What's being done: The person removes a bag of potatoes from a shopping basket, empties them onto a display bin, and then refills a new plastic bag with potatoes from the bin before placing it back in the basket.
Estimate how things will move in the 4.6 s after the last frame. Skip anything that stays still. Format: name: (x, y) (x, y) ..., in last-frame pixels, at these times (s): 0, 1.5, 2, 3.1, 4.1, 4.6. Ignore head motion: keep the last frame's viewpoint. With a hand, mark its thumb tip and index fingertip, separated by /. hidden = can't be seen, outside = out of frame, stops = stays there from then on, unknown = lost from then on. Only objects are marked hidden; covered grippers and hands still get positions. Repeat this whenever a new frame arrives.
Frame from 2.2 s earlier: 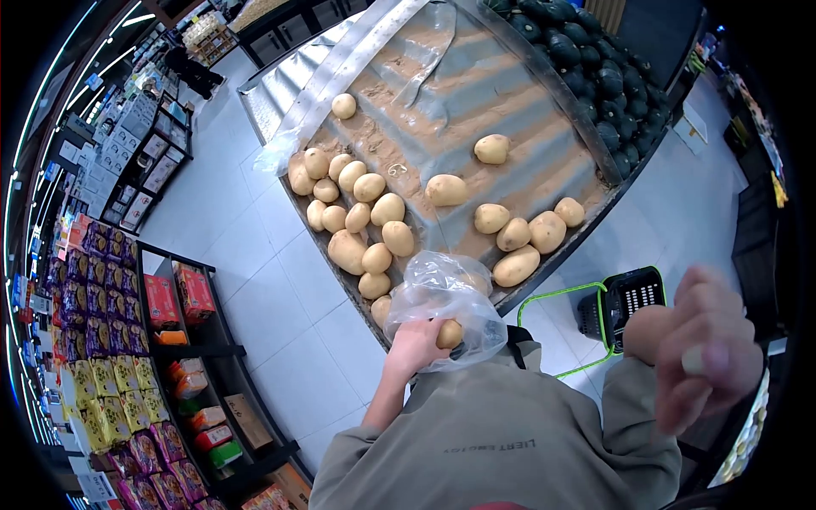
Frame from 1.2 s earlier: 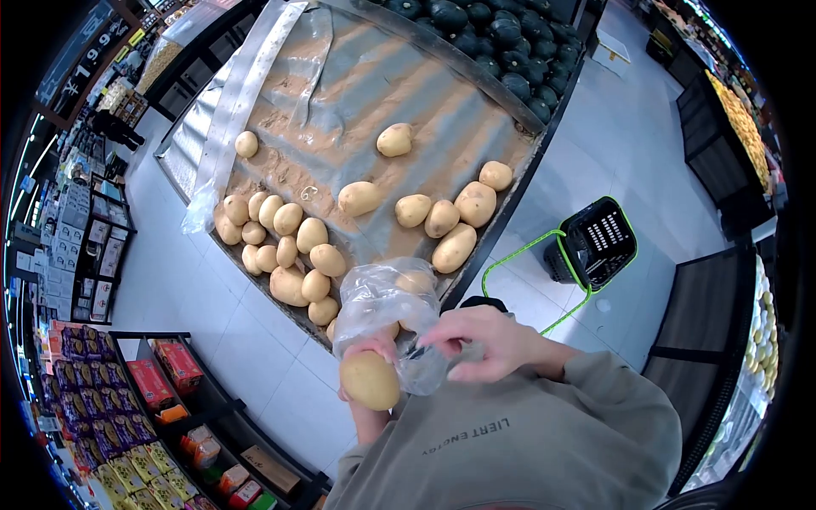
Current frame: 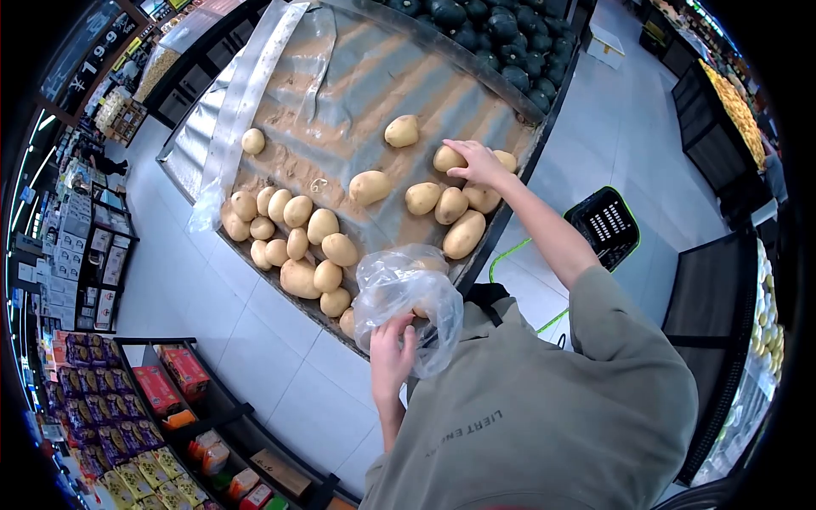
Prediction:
yellow potato: hidden hidden (418, 311) (484, 154) (465, 144) (465, 144)
yellow potato: hidden hidden hidden (412, 313) (404, 315) (389, 316)
crumpled clear plastic bag: (408, 306) (423, 289) (427, 288) (415, 295) (404, 311) (398, 303)
left hand: (413, 331)/(411, 320) (429, 302)/(426, 295) (424, 316)/(411, 294) (403, 314)/(408, 302) (401, 317)/(395, 303) (383, 316)/(371, 303)
right hand: (451, 172)/(447, 140) (440, 301)/(450, 301) (447, 289)/(448, 286) (475, 169)/(486, 136) (478, 163)/(476, 147) (472, 278)/(472, 277)

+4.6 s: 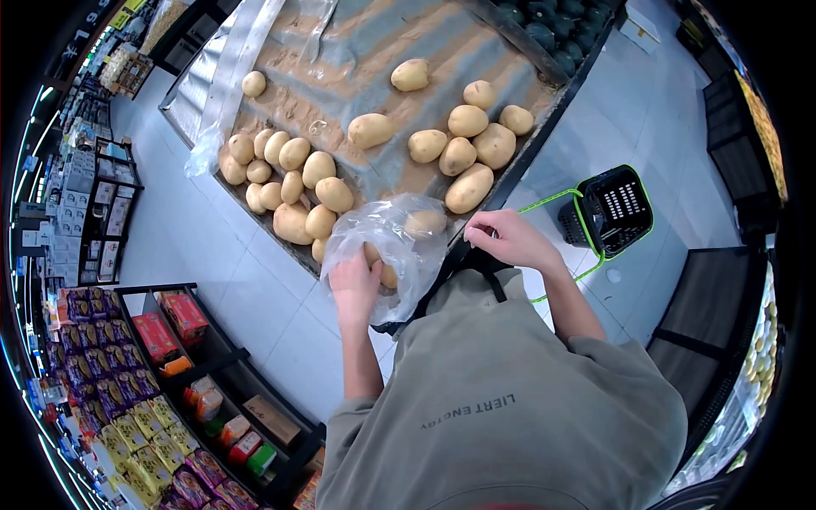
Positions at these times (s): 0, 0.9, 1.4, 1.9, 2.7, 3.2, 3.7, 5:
yellow potato: (380, 268) (371, 255) (354, 273) (418, 296) (531, 102) stops
yellow potato: hidden (394, 272) (394, 272) (394, 272) (394, 272) (392, 271) (376, 269) (363, 295)
crumpled clear plastic bag: (389, 255) (387, 251) (386, 255) (389, 232) (382, 251) (385, 252) (375, 251) (376, 250)
left hand: (375, 268)/(363, 253) (379, 259)/(358, 243) (365, 290)/(351, 272) (437, 329)/(423, 270) (379, 282)/(385, 275) (380, 269)/(376, 269) (405, 261)/(397, 245) (381, 328)/(342, 264)
right hand: (471, 235)/(472, 235) (452, 242)/(451, 239) (449, 251)/(443, 240) (425, 304)/(403, 295) (529, 107)/(539, 96) (510, 105)/(510, 95) (403, 286)/(405, 259) (418, 237)/(426, 214)

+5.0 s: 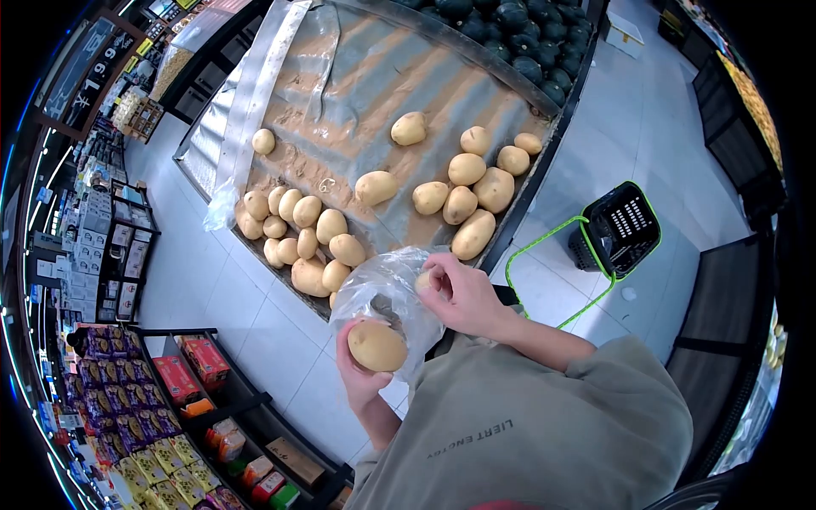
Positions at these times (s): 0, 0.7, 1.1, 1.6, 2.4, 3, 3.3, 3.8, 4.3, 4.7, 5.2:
yellow potato: (377, 346) (464, 280) (516, 128) (487, 112) stops
yellow potato: (427, 282) (427, 282) (427, 282) (427, 282) (427, 282) (423, 305) (421, 319) (373, 331) (452, 267) (470, 252) (433, 153)
crumpled clear plastic bag: (386, 306) (398, 295) (398, 295) (396, 302) (389, 309) (408, 298) (405, 294) (404, 315) (413, 317) (421, 304) (407, 334)
left hand: (394, 375)/(357, 318) (391, 318)/(385, 298) (392, 309)/(396, 304) (388, 313)/(391, 308) (404, 315)/(405, 303) (438, 296)/(433, 279) (431, 335)/(413, 307) (386, 352)/(361, 311) (431, 321)/(396, 280) (373, 316)/(373, 319) (333, 347)/(340, 350)
right hand: (423, 292)/(429, 269) (479, 270)/(438, 263) (507, 134)/(516, 114) (482, 125)/(488, 93) (420, 308)/(425, 293) (443, 295)/(444, 286) (442, 269)/(448, 270) (435, 306)/(424, 252) (453, 271)/(434, 254) (471, 263)/(453, 243) (426, 167)/(428, 151)

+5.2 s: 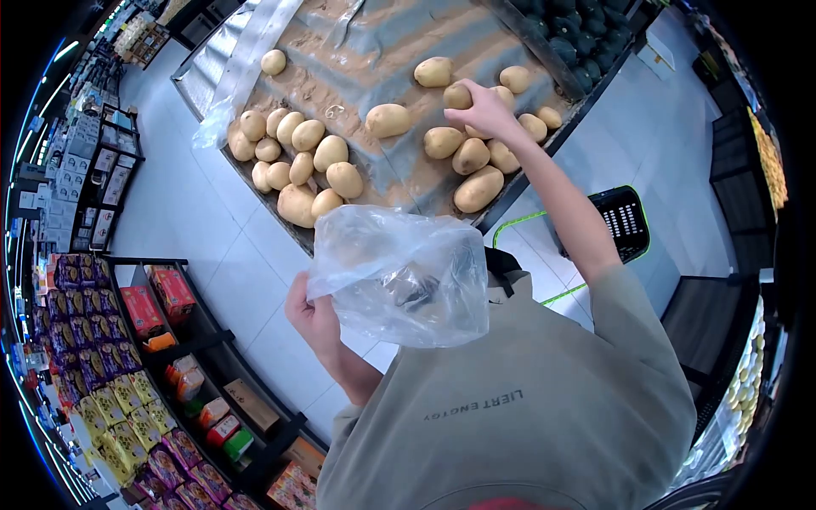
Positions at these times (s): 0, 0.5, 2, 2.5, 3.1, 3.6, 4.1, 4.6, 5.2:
yellow potato: (459, 97) (447, 112) (477, 118) stops
crumpled clear plastic bag: (402, 275) (406, 285) (580, 340) (608, 293) (597, 237) stops
flat clear plastic bag: hidden hidden (587, 240) (587, 240) (587, 240) (587, 240) (597, 232) (643, 231) (703, 269)
left hand: (319, 278)/(326, 282) (316, 293)/(324, 291) (636, 341)/(636, 333) (636, 274)/(633, 268) (608, 317)/(605, 320) (620, 305)/(619, 307) (619, 311)/(619, 312) (625, 295)/(623, 292) (702, 261)/(699, 247)
right hand: (450, 108)/(454, 94) (454, 118)/(456, 95) (635, 380)/(629, 369) (662, 290)/(654, 288) (633, 229)/(628, 227) (616, 237)/(617, 237) (604, 229)/(602, 229) (655, 230)/(655, 230) (728, 247)/(716, 233)

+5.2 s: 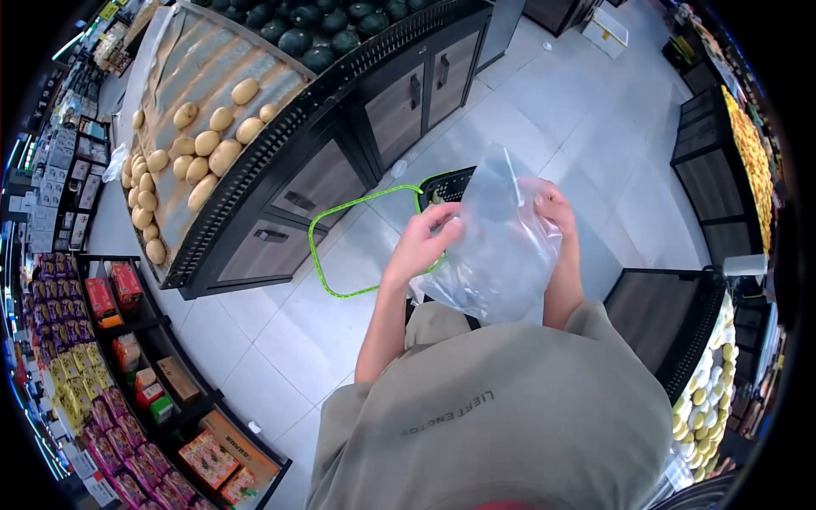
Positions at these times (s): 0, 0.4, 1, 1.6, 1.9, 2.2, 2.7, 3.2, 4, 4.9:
flat clear plastic bag: (493, 242) (506, 254) (495, 257) (449, 269) (456, 273) (486, 252) (488, 269) (497, 267) (472, 300) (483, 293)
left hand: (460, 228)/(462, 206) (459, 240)/(460, 202) (516, 222)/(509, 165) (433, 270)/(443, 268) (439, 292)/(448, 278) (478, 316)/(470, 302) (486, 280)/(468, 280) (467, 266)/(470, 262) (456, 282)/(451, 278) (466, 277)/(458, 269)
right hand: (534, 197)/(510, 178) (564, 193)/(546, 181) (543, 216)/(520, 151) (472, 210)/(454, 187) (490, 205)/(482, 174) (516, 204)/(519, 176) (531, 259)/(508, 234) (542, 253)/(533, 203) (499, 275)/(507, 264) (496, 276)/(508, 262)

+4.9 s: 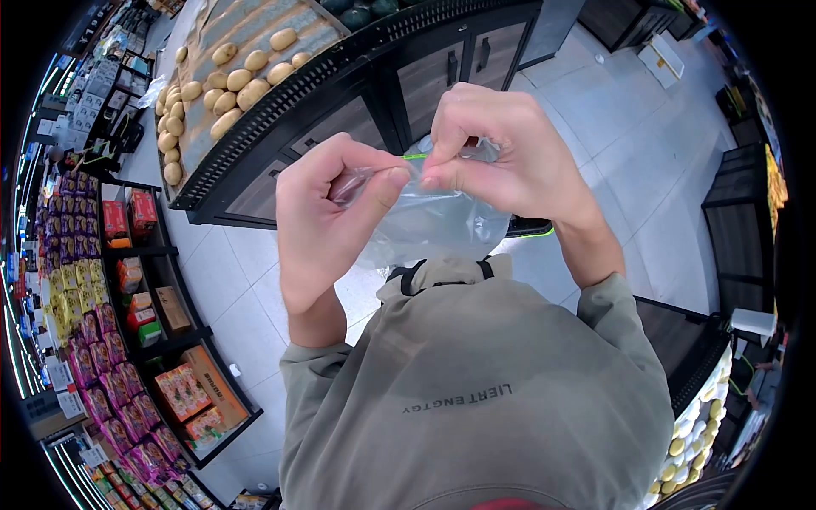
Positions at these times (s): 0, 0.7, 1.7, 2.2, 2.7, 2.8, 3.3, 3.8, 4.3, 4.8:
flat clear plastic bag: (433, 214) (418, 208) (441, 205) (439, 211) (414, 207) (416, 208) (452, 229) (448, 218) (437, 217) (441, 194)
left hand: (402, 174)/(395, 165) (377, 165)/(372, 154) (384, 166)/(392, 149) (381, 168)/(376, 155) (378, 184)/(372, 173) (383, 191)/(377, 180) (413, 196)/(408, 206) (407, 190)/(403, 184) (409, 179)/(394, 164) (412, 196)/(395, 184)
right hand: (432, 176)/(448, 165) (403, 180)/(426, 157) (410, 166)/(426, 149) (403, 184)/(412, 166) (390, 160)/(404, 188) (398, 171)/(411, 196) (435, 193)/(437, 209) (429, 191)/(432, 203) (423, 170)/(430, 182) (431, 145)/(438, 155)

